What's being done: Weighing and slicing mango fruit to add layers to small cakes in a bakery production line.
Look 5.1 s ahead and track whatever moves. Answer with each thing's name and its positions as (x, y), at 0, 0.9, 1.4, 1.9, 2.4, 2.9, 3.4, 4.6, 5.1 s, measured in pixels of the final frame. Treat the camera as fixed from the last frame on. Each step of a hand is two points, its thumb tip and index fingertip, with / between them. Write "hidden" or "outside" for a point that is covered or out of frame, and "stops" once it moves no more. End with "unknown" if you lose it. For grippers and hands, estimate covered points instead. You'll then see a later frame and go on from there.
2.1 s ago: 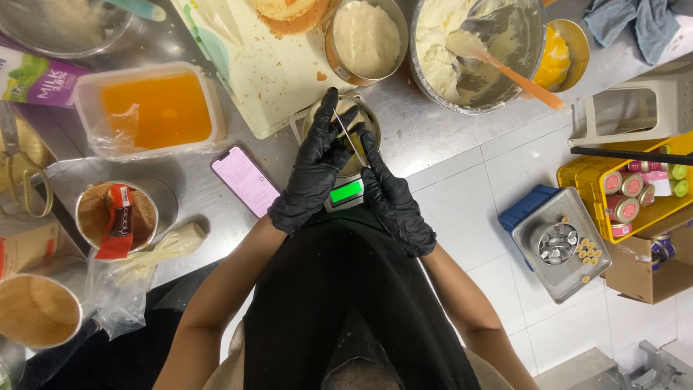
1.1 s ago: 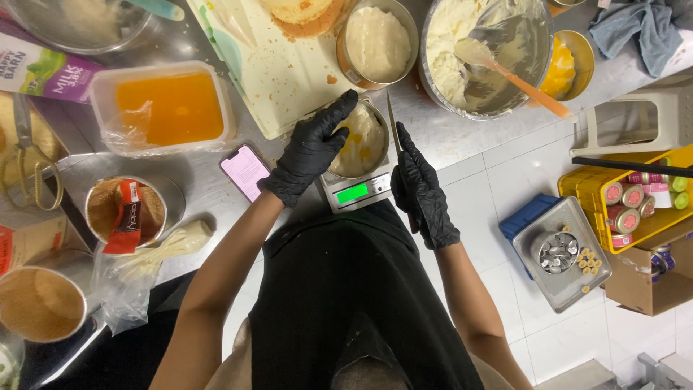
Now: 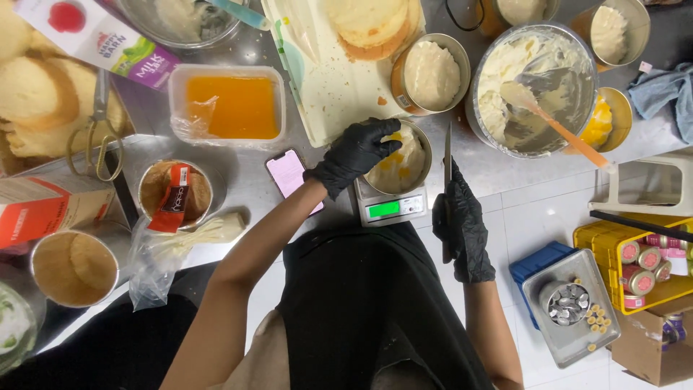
small knife with wooden handle: (447, 171) (395, 168) (273, 122) (260, 101) (266, 98) (271, 113) hidden (326, 249) (333, 212)
clear plastic tub of mango jelly: (228, 105) (228, 114) (223, 104) (235, 101) (243, 103) stops
left hand: (396, 145)/(398, 128) (268, 140)/(260, 88) (218, 87)/(213, 58) (222, 78)/(224, 70) (247, 96)/(242, 38) (252, 97)/(248, 36) (243, 90)/(239, 38) (264, 113)/(285, 106) (261, 118)/(274, 95)
right hand: (453, 183)/(446, 164) (408, 187)/(396, 173) (278, 140)/(275, 120) (267, 127)/(269, 105) (275, 126)/(273, 107) (300, 140)/(302, 140) (264, 86)/(269, 86) (431, 302)/(422, 292) (396, 249)/(386, 228)

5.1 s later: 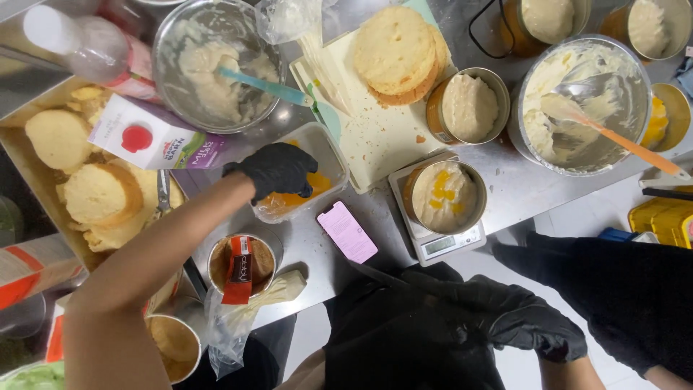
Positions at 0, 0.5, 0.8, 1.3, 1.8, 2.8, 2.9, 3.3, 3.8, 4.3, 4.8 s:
small knife with wooden handle: (392, 281) (395, 198) (370, 207) (345, 235) (325, 238) (374, 205) (373, 214) (358, 234) (334, 235) (319, 253) (320, 259)
long slab of mango jelly: (312, 183) (283, 196) (296, 225) (315, 257) (306, 269) (308, 236) (303, 248) (297, 279) (252, 269) (245, 290) (245, 290)
small piece of mango jelly: hidden hidden hidden hidden hidden (376, 190) (373, 199) (354, 223) (325, 229) (308, 237) (318, 244)
left hand: (307, 192)/(315, 167) (279, 180)/(306, 172) (311, 212)/(321, 186) (337, 239)/(339, 211) (335, 252)/(334, 219) (340, 231)/(329, 219) (336, 240)/(327, 223) (334, 247)/(335, 239) (285, 220)/(323, 209) (302, 249)/(303, 223) (312, 258)/(316, 236)
right hand: (465, 317)/(449, 292) (410, 231)/(396, 222) (387, 242)/(381, 219) (394, 249)/(372, 228) (366, 263)/(351, 218) (391, 207)/(380, 210) (387, 215)/(376, 220) (373, 236)/(362, 239) (353, 236)/(351, 249) (347, 262)/(324, 225) (345, 266)/(321, 236)

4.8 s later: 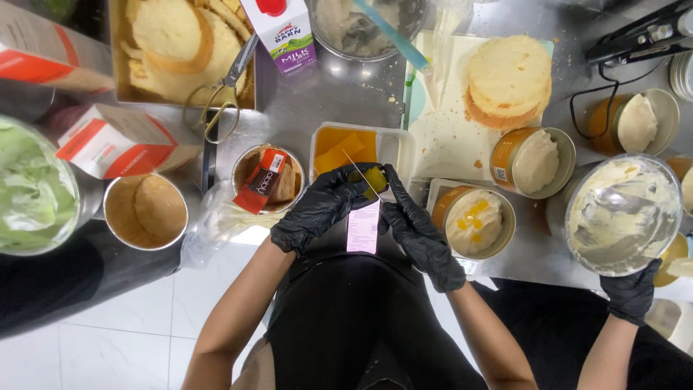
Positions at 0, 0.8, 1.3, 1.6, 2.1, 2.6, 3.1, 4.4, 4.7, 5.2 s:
small knife with wooden handle: (371, 190) (393, 194) (377, 192) (377, 194) (386, 201) (386, 195) (396, 182) (380, 184) (382, 183) (393, 187)
small piece of mango jelly: (370, 179) (366, 189) (365, 188) (368, 193) (367, 202) (371, 190) (370, 178) (372, 173) (369, 178) (369, 193)
left hand: (360, 185)/(371, 172) (359, 185)/(373, 177) (363, 180)/(374, 177) (366, 193)/(373, 187) (374, 194)/(386, 187) (375, 198)/(383, 195) (382, 181)/(382, 165) (373, 178)/(384, 159) (375, 184)/(382, 173) (376, 182)/(387, 171)
right hand: (387, 210)/(388, 172) (400, 216)/(396, 183) (388, 221)/(394, 181) (391, 229)/(399, 179) (400, 228)/(396, 222) (395, 228)/(402, 192) (405, 198)/(402, 174) (387, 208)/(394, 174) (388, 213)/(397, 178) (403, 209)/(395, 188)

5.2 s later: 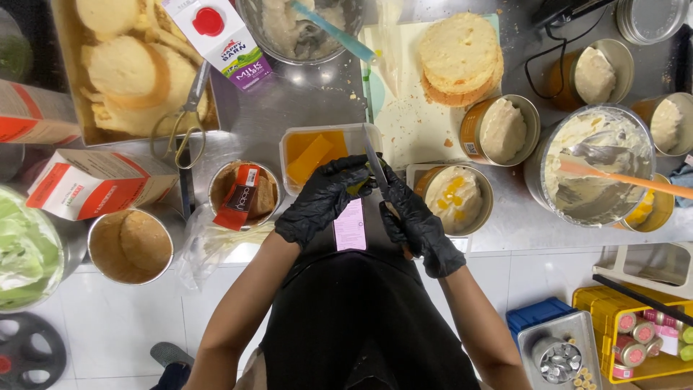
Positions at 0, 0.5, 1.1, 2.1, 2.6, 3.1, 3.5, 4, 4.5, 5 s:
small piece of mango jelly: (356, 184) (363, 180) (362, 178) (354, 168) (360, 173) (360, 169) (355, 172) stops
left hand: (361, 173)/(369, 159) (360, 174)/(369, 163) (356, 173)/(364, 170) (362, 162)/(368, 148) (358, 159)/(369, 149) (355, 163)/(363, 146) (352, 166)/(358, 141) (345, 163)/(349, 135) stops
right hand: (392, 193)/(381, 174) (397, 204)/(388, 188) (392, 212)/(383, 164) (390, 188)/(386, 162) (384, 186)/(385, 160) (379, 189)/(379, 160) (377, 191)/(376, 164) (385, 189)/(383, 159) (379, 190)/(378, 164) (378, 194)/(372, 170)

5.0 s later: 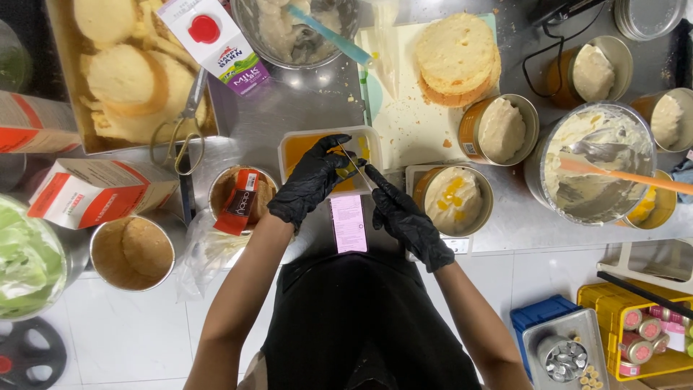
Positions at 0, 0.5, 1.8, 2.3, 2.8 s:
left hand: (344, 160)/(348, 138) (345, 158)/(346, 136) (354, 181)/(345, 122) (349, 166)/(346, 126) (350, 165)/(356, 148)
right hand: (373, 194)/(367, 169) (372, 197)/(372, 166) (381, 199)/(380, 171) (381, 205)/(385, 169) (381, 201)/(385, 166)

